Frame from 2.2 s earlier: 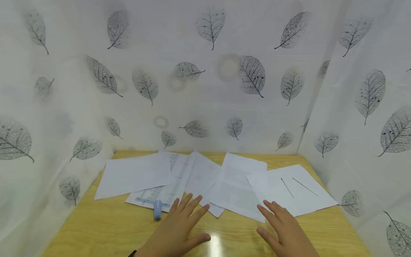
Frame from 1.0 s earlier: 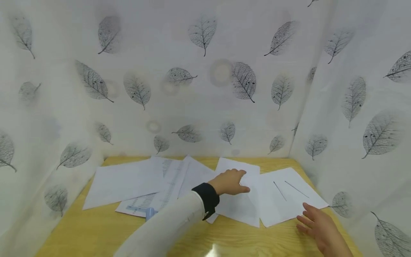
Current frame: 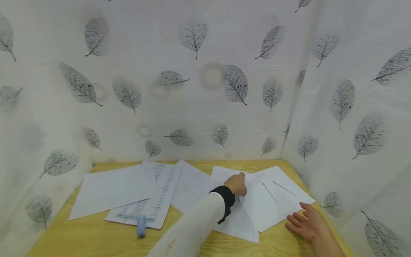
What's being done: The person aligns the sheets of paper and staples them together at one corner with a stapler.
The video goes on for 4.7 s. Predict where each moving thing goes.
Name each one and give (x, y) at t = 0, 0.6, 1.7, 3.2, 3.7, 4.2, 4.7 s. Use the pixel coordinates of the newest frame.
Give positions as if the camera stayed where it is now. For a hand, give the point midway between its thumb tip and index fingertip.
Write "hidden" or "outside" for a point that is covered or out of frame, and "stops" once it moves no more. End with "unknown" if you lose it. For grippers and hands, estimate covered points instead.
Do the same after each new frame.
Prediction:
white sheet with two black lines: (273, 196) (273, 188) (230, 209) (203, 239) stops
left hand: (244, 185) (249, 178) (199, 193) (178, 250) (189, 226) (206, 190) (210, 191)
right hand: (305, 210) (298, 204) (256, 204) (231, 242) (238, 228) (264, 199) (261, 199)

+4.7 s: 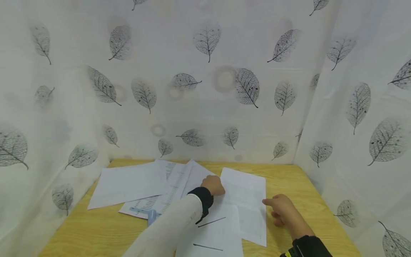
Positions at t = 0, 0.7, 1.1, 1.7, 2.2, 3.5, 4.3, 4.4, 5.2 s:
creased sheet with faint gray blocks: (244, 200) (245, 201) (245, 201) (248, 195) (253, 182) (215, 202) (204, 230) (204, 232) (205, 236)
left hand: (218, 191) (222, 193) (221, 188) (223, 187) (231, 172) (185, 189) (180, 238) (180, 240) (179, 243)
right hand: (270, 202) (267, 201) (264, 200) (270, 197) (280, 185) (249, 195) (235, 236) (234, 238) (236, 242)

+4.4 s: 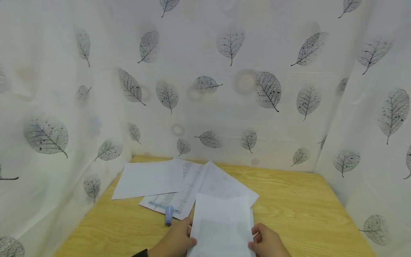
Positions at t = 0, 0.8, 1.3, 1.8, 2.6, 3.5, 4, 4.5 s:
creased sheet with faint gray blocks: (222, 230) (222, 234) (224, 233) (223, 233) (223, 235) (199, 233) stops
left hand: (196, 237) (195, 240) (197, 239) (198, 241) (199, 242) (183, 198) (169, 189) (170, 190)
right hand: (250, 241) (252, 246) (252, 244) (251, 244) (251, 242) (226, 206) (197, 194) (188, 194)

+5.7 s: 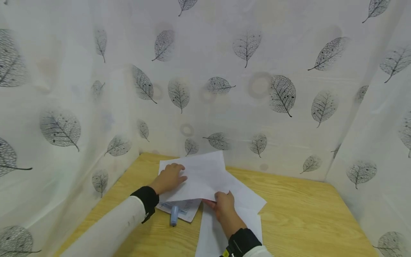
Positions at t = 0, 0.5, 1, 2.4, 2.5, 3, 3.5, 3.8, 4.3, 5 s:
plain white sheet: (194, 178) (193, 187) (207, 186) (231, 230) (231, 232) (230, 236) (231, 239) (231, 239) (233, 243) (233, 246)
left hand: (185, 174) (181, 166) (188, 168) (205, 242) (205, 244) (203, 249) (203, 236) (205, 237) (207, 250) (208, 217)
right hand: (219, 191) (222, 192) (228, 188) (254, 234) (254, 236) (254, 241) (259, 232) (259, 233) (261, 243) (261, 211)

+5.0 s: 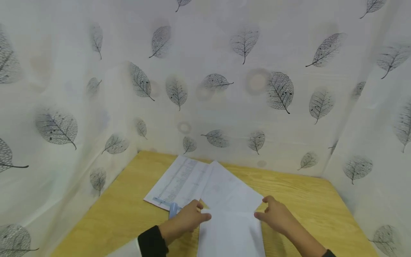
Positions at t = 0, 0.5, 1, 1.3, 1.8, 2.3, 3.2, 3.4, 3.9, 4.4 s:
white sheet with faint markings: (229, 191) (229, 191) (232, 190) (234, 189) (237, 174) (242, 169) (236, 227) (235, 236) (232, 242) (233, 243)
left hand: (207, 214) (214, 195) (215, 190) (217, 190) (216, 183) (221, 169) (204, 224) (203, 237) (202, 249) (202, 246)
right hand: (258, 208) (248, 182) (247, 181) (246, 182) (255, 171) (265, 172) (268, 227) (266, 238) (263, 248) (265, 246)

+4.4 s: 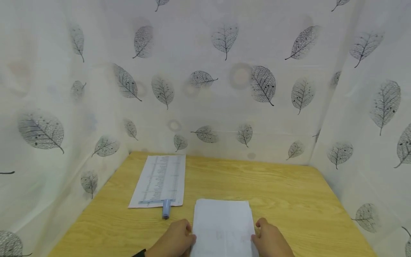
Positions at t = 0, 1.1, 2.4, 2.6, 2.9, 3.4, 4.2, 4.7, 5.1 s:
white sheet with faint markings: (223, 233) (241, 214) (241, 214) (241, 214) (241, 214) (241, 214) (241, 214) (241, 214) hidden
printed sheet with blue table: (160, 179) (160, 179) (160, 179) (148, 187) (150, 188) (153, 170) (187, 183) (209, 211) (218, 232)
left hand: (193, 238) (179, 198) (137, 184) (138, 186) (140, 186) (142, 169) (174, 171) (187, 182) (196, 208)
right hand: (254, 233) (238, 201) (191, 183) (187, 184) (183, 189) (185, 184) (220, 173) (241, 189) (248, 215)

